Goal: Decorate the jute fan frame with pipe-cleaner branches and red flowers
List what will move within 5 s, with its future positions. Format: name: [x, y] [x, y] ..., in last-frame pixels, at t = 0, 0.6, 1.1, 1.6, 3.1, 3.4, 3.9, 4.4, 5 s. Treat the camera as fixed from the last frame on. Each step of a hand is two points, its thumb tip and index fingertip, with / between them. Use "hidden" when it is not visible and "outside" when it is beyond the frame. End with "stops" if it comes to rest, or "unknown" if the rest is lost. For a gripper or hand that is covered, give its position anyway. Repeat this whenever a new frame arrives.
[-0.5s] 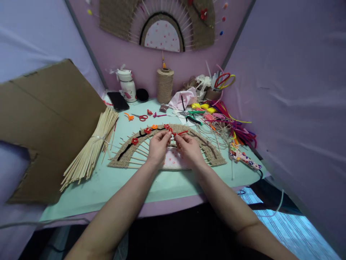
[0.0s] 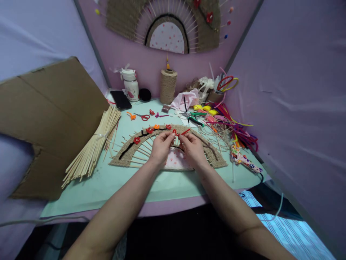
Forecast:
red pipe-cleaner flower piece: [177, 134] [179, 135] [179, 143] [180, 135] [180, 136] [179, 136] [178, 134] [182, 140] [183, 138]
left hand: [177, 133]/[175, 136] [180, 136]/[178, 139] [182, 144]/[178, 144] [179, 137]/[180, 139] [179, 138]/[180, 141] [180, 137]/[180, 138] [179, 135]/[177, 137] [186, 139]/[182, 140] [185, 139]/[184, 141]
right hand: [179, 134]/[181, 139] [182, 137]/[183, 141] [184, 146]/[181, 146] [182, 137]/[183, 139] [183, 136]/[183, 139] [181, 134]/[182, 137] [182, 133]/[179, 128] [184, 139]/[183, 138] [186, 138]/[185, 140]

